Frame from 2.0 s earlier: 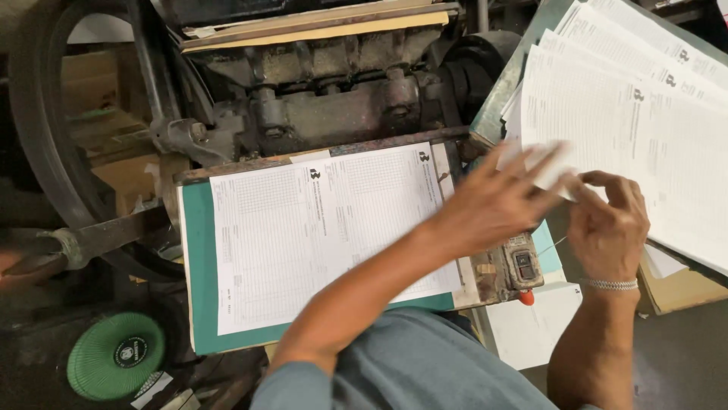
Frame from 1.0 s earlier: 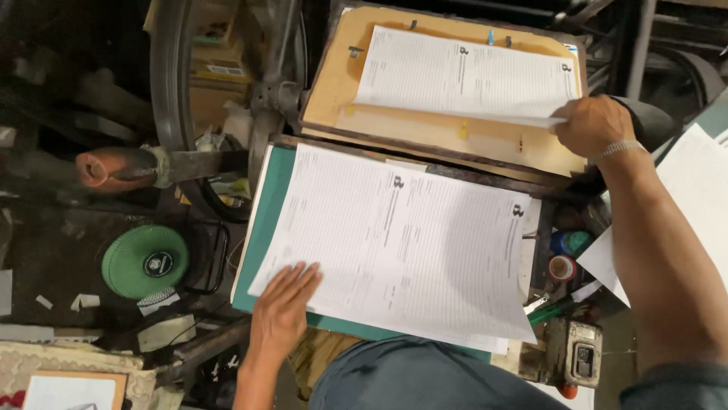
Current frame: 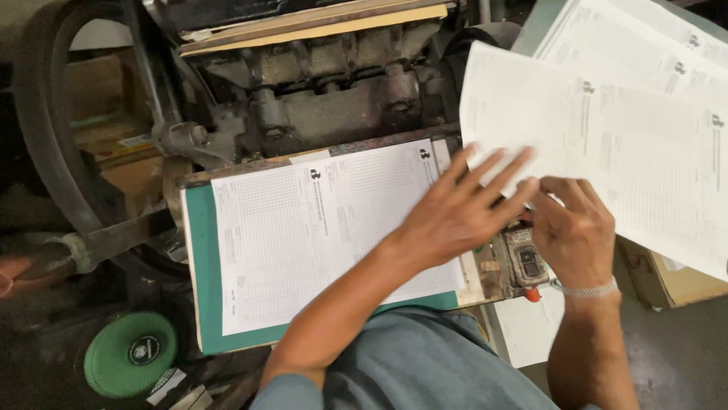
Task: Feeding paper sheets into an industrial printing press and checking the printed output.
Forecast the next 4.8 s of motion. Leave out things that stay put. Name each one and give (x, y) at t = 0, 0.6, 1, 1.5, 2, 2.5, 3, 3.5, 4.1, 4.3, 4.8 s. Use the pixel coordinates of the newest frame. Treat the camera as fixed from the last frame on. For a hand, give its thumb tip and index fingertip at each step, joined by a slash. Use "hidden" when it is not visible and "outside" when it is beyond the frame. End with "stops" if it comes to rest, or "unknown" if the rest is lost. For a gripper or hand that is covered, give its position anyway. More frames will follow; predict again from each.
white printed form sheet: hidden (280, 83) (325, 222) (322, 223) (285, 228) (285, 228) hidden hidden hidden hidden hidden
white printed form sheet: (597, 154) (426, 86) (348, 64) (336, 68) (322, 72) (307, 77) (323, 211) (347, 230) (325, 236) stops
white printed form sheet: hidden (507, 81) (507, 81) (507, 81) (533, 114) (476, 98) (326, 60) hidden hidden hidden (331, 141)
white printed form sheet: hidden hidden hidden hidden hidden hidden (540, 74) (540, 74) (619, 154) (539, 133) (381, 66)
left hand: (491, 202)/(514, 174) (292, 150)/(280, 118) (253, 293)/(258, 267) (280, 320)/(228, 270) (387, 170)/(395, 135) (329, 132)/(306, 88) (247, 279)/(256, 255) (290, 319)/(244, 282) (469, 202)/(482, 173) (422, 160)/(427, 152) (257, 193)/(265, 172)
right hand: (549, 203)/(532, 188) (522, 128)/(510, 127) (421, 85)/(416, 76) (492, 137)/(515, 106) (593, 166)/(586, 159) (595, 179)/(592, 179) (426, 68)/(424, 65) (475, 132)/(486, 101) (544, 179)/(533, 172) (574, 210)/(565, 198) (458, 91)/(452, 88)

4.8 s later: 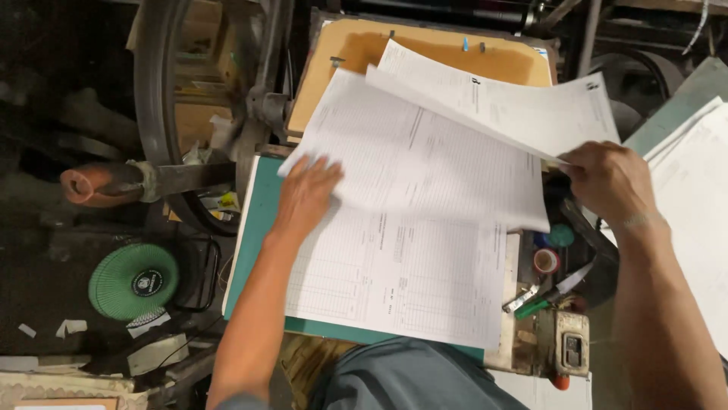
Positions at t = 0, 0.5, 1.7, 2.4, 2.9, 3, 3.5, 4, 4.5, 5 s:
white printed form sheet: (415, 165) (384, 253) (389, 258) hidden hidden hidden hidden hidden hidden hidden
white printed form sheet: (495, 108) (447, 89) (437, 88) (377, 238) (383, 254) (381, 253) (397, 263) (397, 263) hidden hidden
white printed form sheet: (694, 205) (694, 205) (656, 203) (439, 82) hidden hidden hidden (429, 159) (381, 245) (392, 254)
white printed form sheet: hidden hidden hidden (669, 197) (669, 197) outside (677, 247) (510, 111) (446, 83) hidden
white printed form sheet: hidden hidden hidden hidden hidden hidden hidden (687, 195) (687, 195) (727, 252)
left hand: (325, 191)/(341, 174) (311, 325)/(291, 258) (491, 177)/(494, 165) (300, 306)/(302, 269) (313, 332)/(289, 267) (321, 319)/(295, 255) (547, 239)/(563, 237) (324, 170)/(348, 159) (301, 315)/(286, 251) (313, 325)/(281, 259)
right hand: (572, 166)/(566, 160) (512, 151)/(513, 124) (700, 326)/(691, 322) (513, 130)/(514, 119) (622, 303)/(656, 270) (673, 315)/(695, 293) (657, 332)/(652, 320) (602, 183)/(591, 179) (524, 142)/(521, 122) (644, 304)/(665, 287)

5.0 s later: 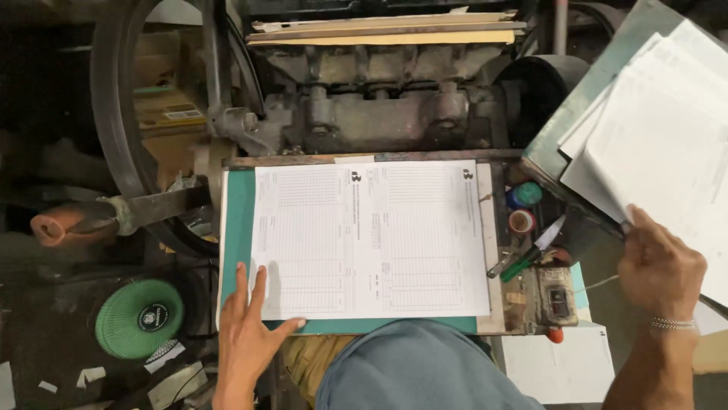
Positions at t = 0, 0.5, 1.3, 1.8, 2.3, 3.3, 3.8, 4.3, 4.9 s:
white printed form sheet: hidden hidden (356, 211) (360, 227) (370, 231) hidden hidden hidden hidden
white printed form sheet: (671, 159) (641, 174) (378, 57) hidden hidden (353, 214) (365, 225) stops
white printed form sheet: hidden hidden (595, 106) (595, 106) (711, 179) (377, 53) hidden hidden (331, 71)
white printed form sheet: hidden hidden hidden hidden hidden (601, 114) (601, 114) (698, 181) (471, 83)
left hand: (303, 324)/(258, 266) (546, 226)/(570, 200) (276, 270)/(289, 254) (297, 313)/(263, 268) (507, 253)/(519, 193) (268, 277)/(282, 254) (305, 310)/(268, 259) (543, 249)/(576, 191) (330, 137)/(326, 108)
right hand: (617, 232)/(634, 211) (613, 237)/(605, 232) (478, 82)/(474, 77) (519, 177)/(530, 139) (620, 216)/(646, 191) (461, 78)/(462, 69) (521, 194)/(535, 152) (616, 225)/(638, 204) (583, 135)/(574, 136)

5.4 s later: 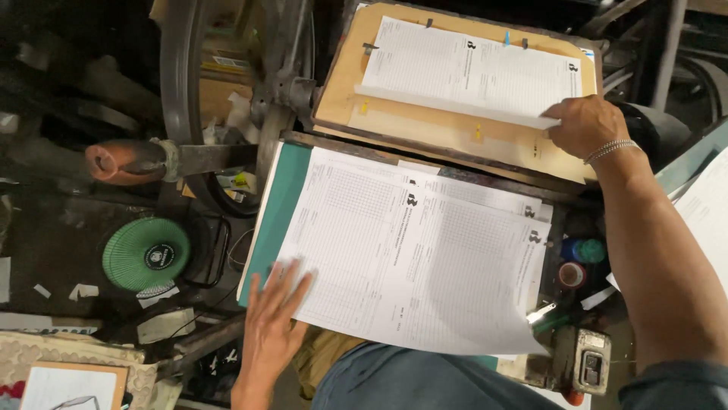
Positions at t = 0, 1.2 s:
white printed form sheet: (409, 260) (393, 260)
white printed form sheet: (705, 211) (725, 275)
left hand: (305, 307)/(311, 275) (636, 291)/(629, 285)
right hand: (550, 134)/(550, 121) outside

